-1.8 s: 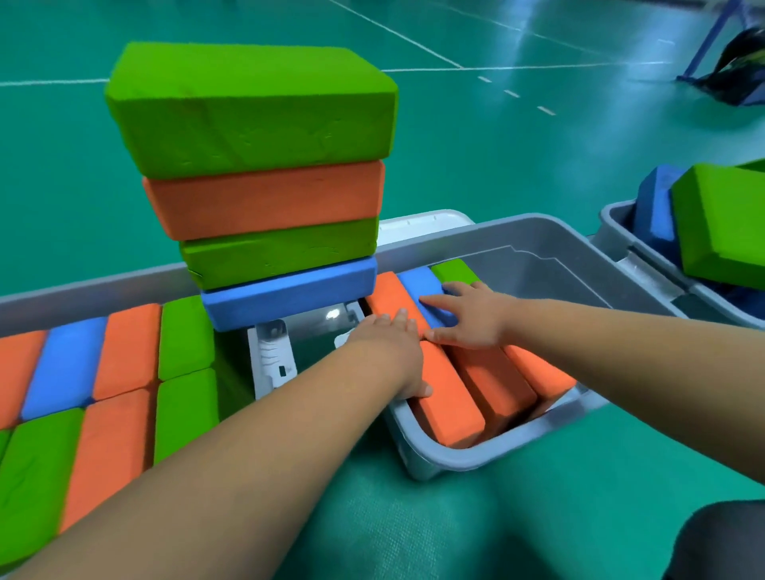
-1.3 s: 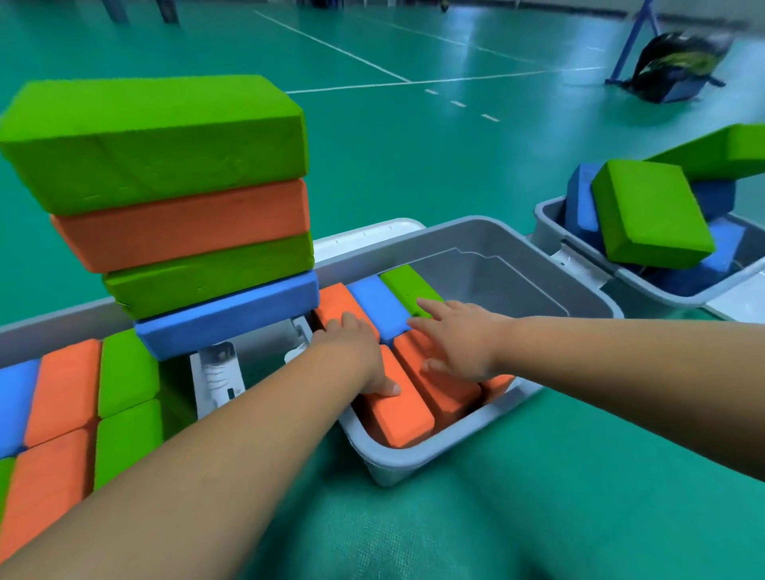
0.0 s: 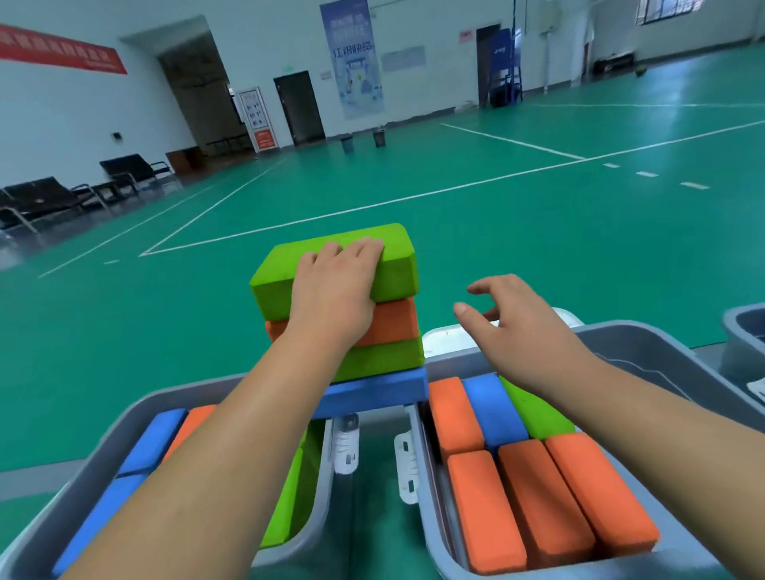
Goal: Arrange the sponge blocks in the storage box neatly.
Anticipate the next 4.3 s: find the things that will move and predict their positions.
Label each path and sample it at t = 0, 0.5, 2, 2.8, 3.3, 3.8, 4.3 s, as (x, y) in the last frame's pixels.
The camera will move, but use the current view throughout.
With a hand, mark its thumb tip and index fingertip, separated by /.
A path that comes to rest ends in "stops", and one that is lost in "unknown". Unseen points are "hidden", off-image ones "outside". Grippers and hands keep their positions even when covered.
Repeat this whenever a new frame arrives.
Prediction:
green sponge block: (335, 270) (513, 240) (651, 498) stops
orange sponge block: (380, 323) (380, 323) (380, 323) (349, 328) (535, 322) (678, 351) (642, 380)
left hand: (363, 295)/(373, 240) (534, 300)/(565, 235) (475, 368)/(490, 368) (396, 345)/(391, 290) (523, 349)/(542, 286) (534, 484)/(530, 421) (528, 488)/(526, 420)
right hand: (457, 309)/(468, 291) (594, 233)/(603, 229) (565, 382)/(567, 398) (478, 330)/(470, 329) (580, 287)/(603, 269) (650, 334)/(689, 304) (605, 349)/(622, 322)

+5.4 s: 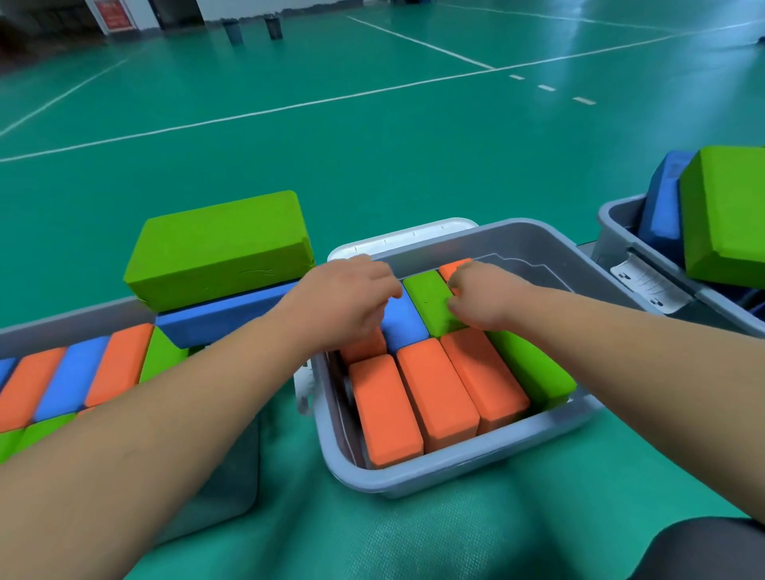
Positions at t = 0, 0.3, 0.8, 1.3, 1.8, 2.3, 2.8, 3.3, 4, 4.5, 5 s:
green sponge block: (221, 249) (216, 249) (226, 245) (324, 209) (515, 192) (561, 286) (559, 338) (569, 344) stops
blue sponge block: (221, 318) (221, 318) (221, 318) (221, 318) (221, 318) (221, 318) (221, 318) (221, 318) (230, 286) (307, 268) (417, 261)
left hand: (379, 298)/(392, 297) (313, 280)/(294, 209) (281, 281)/(267, 213) (362, 266)/(356, 189) (448, 295)/(437, 264) (449, 382)/(442, 312) (451, 381)/(443, 313) (417, 332)/(415, 318) (268, 314)/(295, 249) (345, 299)/(366, 241) (423, 314)/(426, 249)
right hand: (460, 302)/(468, 307) (422, 284)/(415, 294) (383, 264)/(366, 271) (414, 161)/(408, 196) (532, 178)/(585, 137) (547, 258)/(564, 209) (569, 360)/(556, 316) (504, 304)/(525, 312) (412, 288)/(404, 287) (405, 230)/(399, 256) (472, 246)/(472, 249)

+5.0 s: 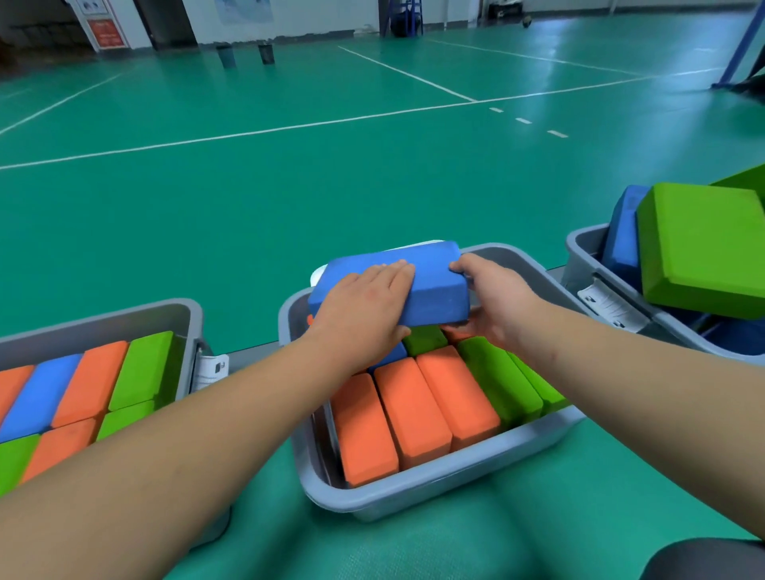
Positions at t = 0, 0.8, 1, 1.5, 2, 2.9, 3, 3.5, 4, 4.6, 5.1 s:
blue sponge block: (392, 285) (519, 243) (504, 263) (478, 288) (475, 294) (482, 299) stops
green sponge block: (705, 249) (705, 249) (705, 249) (705, 249) (705, 249) (705, 249) (705, 249) (705, 249) (705, 249) (748, 198) (721, 224)
left hand: (400, 334)/(403, 272) (431, 388)/(419, 330) (431, 388)/(420, 330) (429, 389)/(419, 331) (429, 388)/(418, 331) (399, 402)/(413, 328) (400, 395)/(413, 331) (563, 456)/(540, 426) outside (704, 247)/(658, 247) (710, 255)/(669, 248)
right hand: (447, 270)/(448, 273) (553, 231)/(561, 210) (523, 256)/(526, 233) (490, 315)/(485, 285) (491, 316)/(482, 293) (458, 339)/(458, 319) (464, 344)/(462, 332) (599, 345)/(577, 339) outside outside outside

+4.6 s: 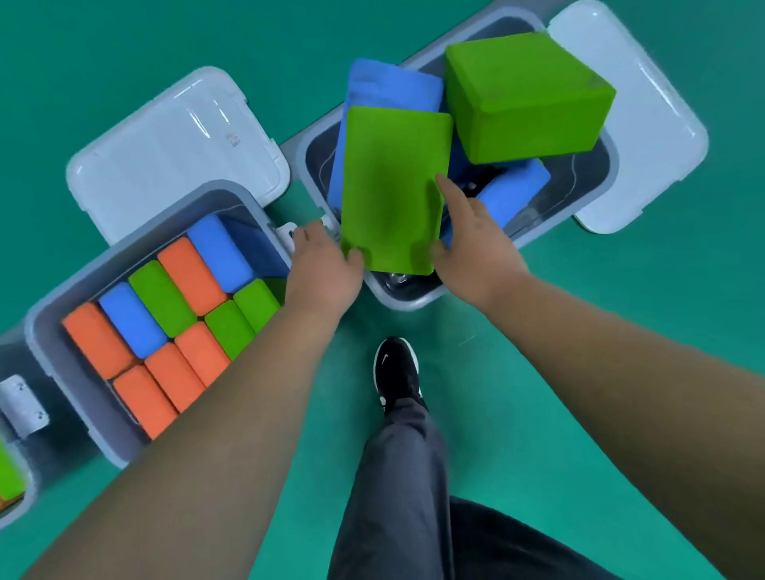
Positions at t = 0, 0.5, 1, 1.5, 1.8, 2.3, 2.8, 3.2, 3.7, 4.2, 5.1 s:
green sponge block: (396, 189) (400, 183) (409, 183) (378, 187) (315, 204) (290, 235) (318, 253) (369, 277) stops
blue sponge block with dark smudge: (385, 90) (385, 90) (385, 90) (385, 90) (385, 90) (385, 90) (385, 90) (370, 138) (370, 148) (337, 150) (261, 190)
left hand: (352, 253)/(327, 238) (371, 242)/(348, 224) (401, 252)/(382, 248) (370, 261)/(343, 255) (295, 267)/(280, 263) (237, 243)/(238, 242) (229, 233)/(236, 234) (372, 215)/(370, 225) (387, 210)/(373, 209) (335, 214)/(333, 233) (230, 235)/(229, 240)
right hand: (440, 245)/(444, 175) (449, 250)/(441, 187) (471, 253)/(448, 193) (438, 245)/(406, 205) (370, 230)/(343, 208) (329, 214)/(298, 196) (339, 175)/(327, 173) (376, 122)/(396, 82) (371, 108)/(404, 81) (364, 88)/(399, 65) (308, 155)/(289, 121)

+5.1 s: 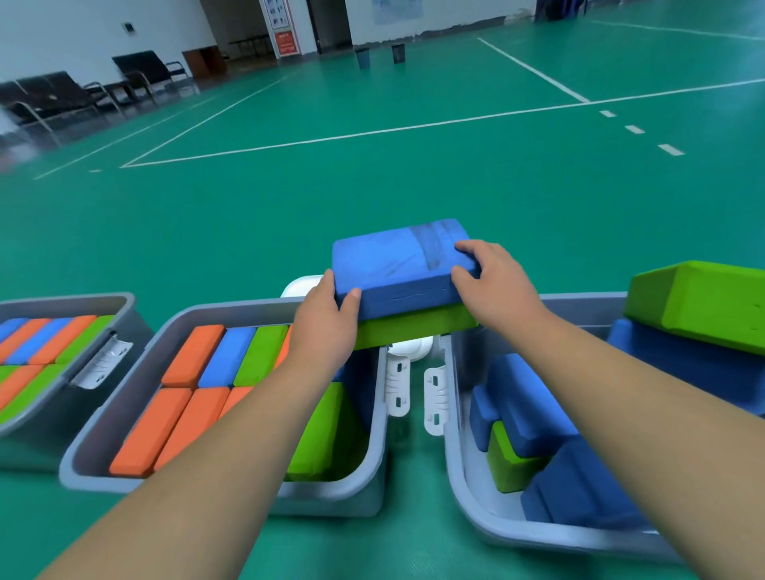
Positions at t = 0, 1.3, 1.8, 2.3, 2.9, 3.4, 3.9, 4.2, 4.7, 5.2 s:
blue sponge block with dark smudge: (404, 265) (425, 272) stops
green sponge block: (699, 305) (751, 312) (728, 241) (703, 235) (637, 181) (502, 177) (411, 211) (405, 227) (399, 228) (394, 232)
left hand: (355, 288)/(350, 296) (667, 358)/(672, 261) (666, 293)/(693, 206) (658, 280)/(658, 202) (546, 219)/(489, 160) (416, 230)/(398, 203) (341, 265)/(324, 249) (344, 274)/(324, 266) (344, 270)/(314, 254) (462, 285)/(461, 259)
right hand: (459, 270)/(458, 246) (740, 247)/(725, 265) (729, 189)/(734, 234) (679, 277)/(677, 215) (685, 228)/(717, 136) (581, 229)/(594, 155) (491, 251)/(484, 207) (486, 259)/(473, 215) (476, 260)/(469, 210) (563, 272)/(554, 253)

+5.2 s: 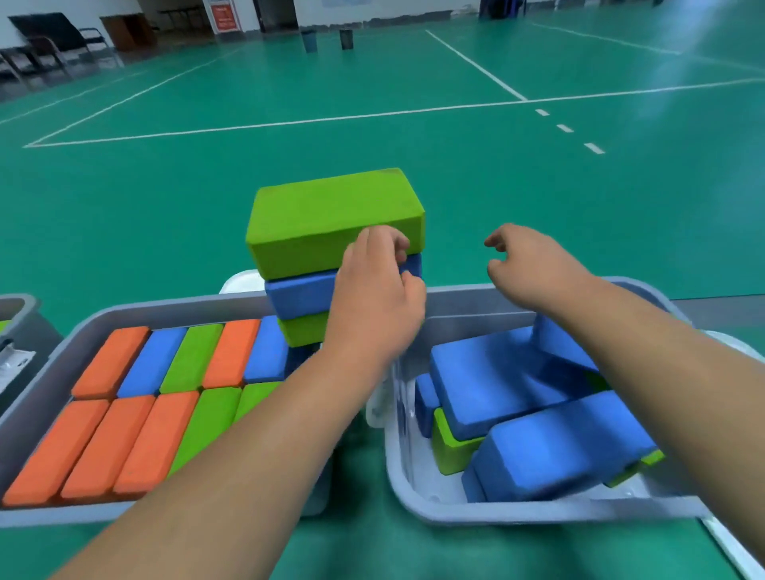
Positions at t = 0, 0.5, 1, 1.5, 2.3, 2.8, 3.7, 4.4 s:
blue sponge block: (564, 342) (609, 347) (622, 327) (614, 251) (583, 113) (436, 134) (322, 161) (312, 172)
left hand: (403, 278)/(401, 252) (552, 372)/(532, 305) (571, 348)/(578, 294) (555, 296)/(547, 238) (508, 167)/(521, 73) (388, 194)/(401, 112) (305, 221)/(301, 152) (360, 275)/(377, 248)
right hand: (500, 263)/(491, 244) (589, 310)/(604, 316) (594, 337)/(604, 313) (644, 230)/(637, 211) (619, 167)/(672, 59) (462, 184)/(500, 109) (390, 198)/(386, 145) (465, 254)/(488, 214)

